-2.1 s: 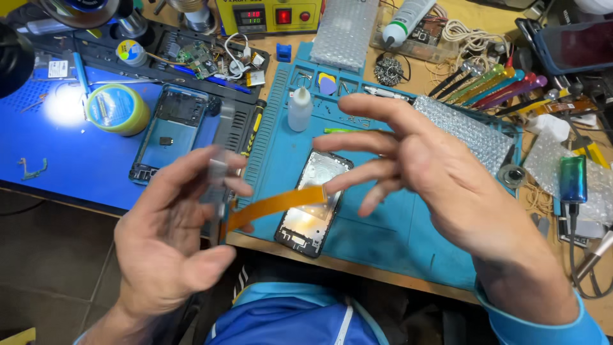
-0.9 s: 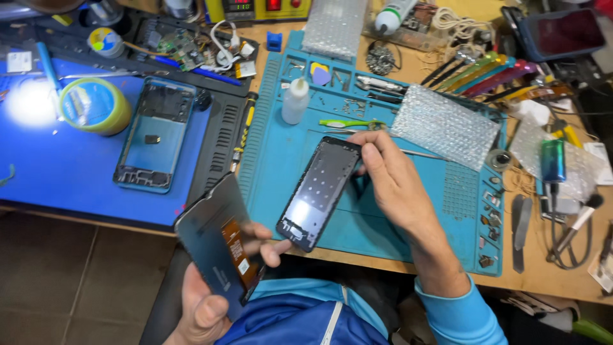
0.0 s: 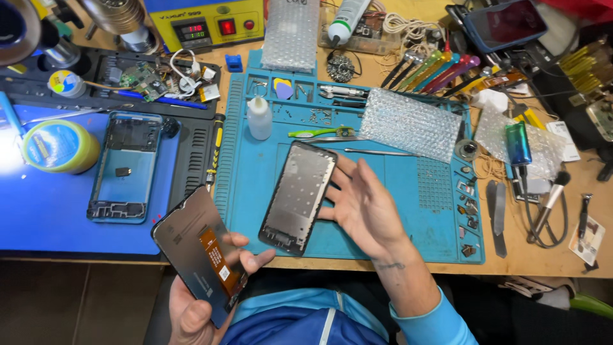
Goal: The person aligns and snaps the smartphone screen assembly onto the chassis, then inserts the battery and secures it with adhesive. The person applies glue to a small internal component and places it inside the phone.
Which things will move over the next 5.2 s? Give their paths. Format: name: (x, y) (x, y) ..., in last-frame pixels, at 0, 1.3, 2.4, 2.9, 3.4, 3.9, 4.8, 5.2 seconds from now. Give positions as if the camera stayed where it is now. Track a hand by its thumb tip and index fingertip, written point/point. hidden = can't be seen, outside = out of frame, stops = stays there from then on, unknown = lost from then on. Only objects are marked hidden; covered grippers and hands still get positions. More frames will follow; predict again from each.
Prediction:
black phone screen with orange flex cable: (199, 256) (188, 191) (360, 194) (366, 221) (376, 222) (376, 215) (399, 200) (410, 202)
phone chassis with metal plate: (298, 198) (381, 189) (454, 191) (473, 193) (479, 188) (472, 183) (447, 188) (449, 189)
left hand: (207, 298)/(224, 236) (225, 260)/(218, 188) (374, 266)/(326, 177) (361, 266)/(324, 188) (365, 280)/(327, 187) (370, 272)/(329, 175) (387, 265)/(349, 165) (398, 269)/(360, 168)
right hand: (358, 165)/(319, 159) (447, 188)/(391, 157) (553, 239)/(471, 170) (588, 252)/(480, 168) (600, 242)/(474, 164) (609, 247)/(456, 164) (478, 206)/(429, 173) (556, 292)/(443, 200)

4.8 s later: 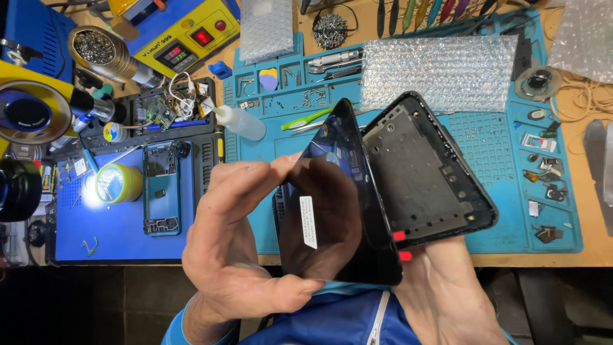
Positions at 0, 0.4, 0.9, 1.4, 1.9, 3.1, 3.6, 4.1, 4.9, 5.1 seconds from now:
black phone screen with orange flex cable: (337, 203) (346, 206) (360, 195) (364, 200) (363, 199) (375, 181) (386, 188) (374, 224) hidden hidden
phone chassis with metal plate: (412, 174) (413, 177) (429, 160) hidden hidden (364, 153) (379, 170) (370, 213) (397, 221) (400, 220)
left hand: (321, 287)/(263, 174) (333, 291)/(271, 178) (353, 269)/(296, 169) (360, 270)/(301, 173) (362, 269)/(300, 173) (316, 212)/(327, 212) (319, 215)/(322, 203) (314, 244)/(320, 225) (356, 235)/(346, 233) (354, 233)/(345, 228)
right hand: (435, 203)/(356, 167) outside/(402, 194) outside/(394, 167) outside/(400, 165) outside/(398, 159) (457, 229)/(431, 143) (493, 216)/(444, 176) (405, 212)/(383, 154) (432, 216)/(389, 158) (437, 213)/(404, 163)

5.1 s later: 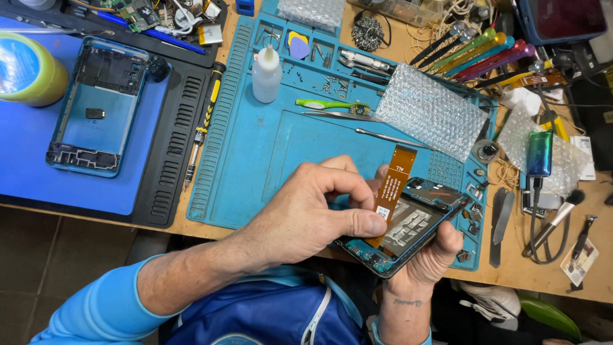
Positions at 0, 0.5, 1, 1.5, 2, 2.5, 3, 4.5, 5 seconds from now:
black phone screen with orange flex cable: hidden hidden hidden hidden hidden (418, 147) (401, 139) (368, 201) (418, 213)
phone chassis with metal plate: (402, 227) (394, 228) (405, 218) (431, 219) (441, 194) (393, 132) (390, 135) (375, 182) (422, 201)
left hand: (386, 230)/(373, 224) (387, 226)/(373, 224) (375, 235)/(370, 227) (377, 249)/(384, 224) (381, 239)/(378, 229) (369, 205)/(364, 197) (384, 210)/(373, 200) (386, 218)/(381, 197) (382, 222)/(365, 141)
right hand: (446, 229)/(416, 181) (438, 227)/(384, 166) (432, 239)/(386, 169) (444, 270)/(414, 169) (463, 234)/(399, 136) (347, 251)/(379, 227) (394, 230)/(392, 240) (416, 226)/(427, 214) (472, 227)/(473, 209)

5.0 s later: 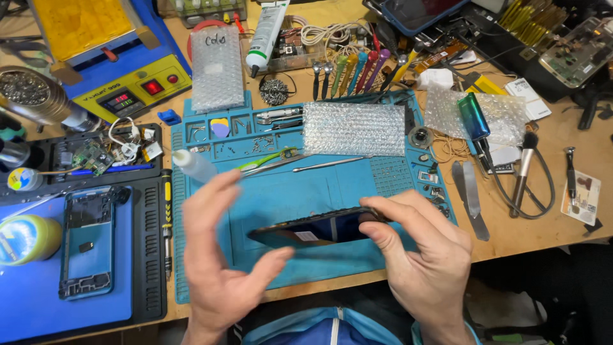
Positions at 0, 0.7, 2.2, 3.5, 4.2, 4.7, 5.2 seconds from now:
black phone screen with orange flex cable: (318, 231) (322, 224) (301, 235) (288, 236) (303, 233) (321, 217) (274, 226)
phone chassis with metal plate: (318, 219) (321, 218) (300, 222) (288, 231) (303, 226) (321, 204) (273, 222)
left hand: (288, 252)/(238, 196) (313, 234)/(318, 223) (276, 244)/(287, 231) (240, 245)/(239, 236) (261, 226)/(264, 224) (283, 235)/(289, 226) (266, 241)/(267, 219)
right hand: (366, 225)/(366, 208) (342, 231)/(341, 215) (289, 255)/(300, 225) (350, 235)/(353, 221) (363, 239)/(365, 224) (350, 218)/(364, 204) (278, 232)/(283, 216)

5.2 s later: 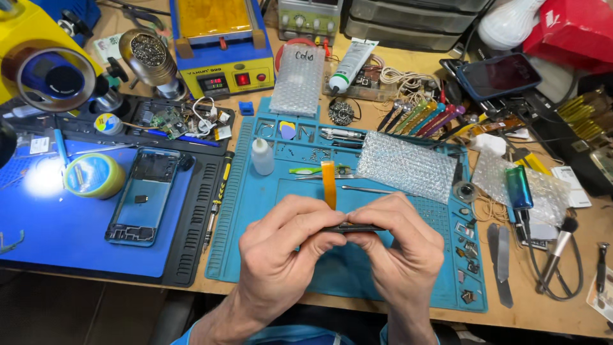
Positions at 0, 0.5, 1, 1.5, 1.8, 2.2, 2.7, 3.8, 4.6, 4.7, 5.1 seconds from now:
black phone screen with orange flex cable: (347, 230) (346, 224) (347, 227) (350, 226) (361, 227) (366, 231) (366, 248) (323, 234) stops
phone chassis with metal plate: (347, 226) (346, 221) (345, 225) (348, 223) (361, 222) (366, 228) (365, 243) (322, 230) stops
left hand: (340, 240)/(342, 222) (333, 232)/(337, 220) (331, 234)/(339, 223) (344, 247)/(332, 207) (346, 265)/(312, 220) (310, 249)/(305, 242) (302, 238)/(299, 245) (291, 228)/(294, 229) (315, 227)/(313, 229) (317, 228)/(314, 229) (323, 238)/(315, 229)
right hand: (350, 237)/(352, 224) (362, 230)/(353, 225) (361, 232)/(354, 229) (362, 230)/(362, 224) (417, 211)/(421, 205) (427, 219)/(437, 209) (399, 246)/(420, 242) (346, 241)/(354, 233) (344, 239)/(348, 235) stops

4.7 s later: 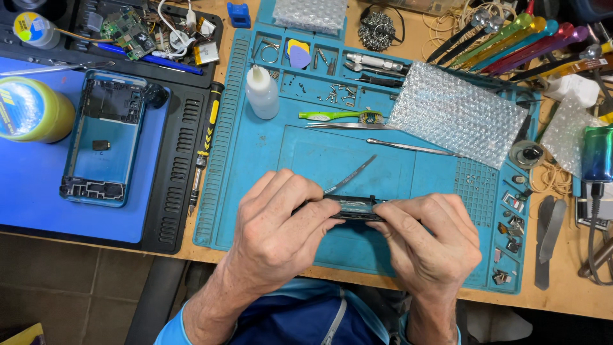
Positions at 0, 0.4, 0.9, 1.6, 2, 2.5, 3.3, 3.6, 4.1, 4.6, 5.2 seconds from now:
black phone screen with orange flex cable: (352, 215) (351, 212) (354, 205) (411, 224) (382, 213) (361, 208) (381, 222) (396, 223) (395, 246) (377, 245) (368, 231)
phone chassis with metal plate: (352, 206) (351, 204) (354, 201) (411, 218) (381, 208) (361, 203) (382, 216) (398, 213) (396, 241) (375, 236) (366, 222)
left hand: (341, 211)/(336, 210) (347, 222)/(337, 209) (355, 242)/(309, 164) (359, 234)/(347, 252) (354, 214)/(354, 229) (344, 207)/(336, 196) (341, 221)/(333, 209) (347, 223)/(344, 213) (399, 276)/(397, 243) (373, 277)/(371, 248) (361, 256)/(325, 182)
right hand: (371, 219)/(377, 213) (371, 216)/(377, 211) (390, 216)/(401, 208) (387, 237)/(436, 186) (378, 215)/(382, 210) (379, 213)/(387, 208) (437, 240)/(437, 224) (441, 244)/(451, 226) (394, 250)/(404, 224) (387, 251)/(404, 226) (417, 248)/(428, 227)

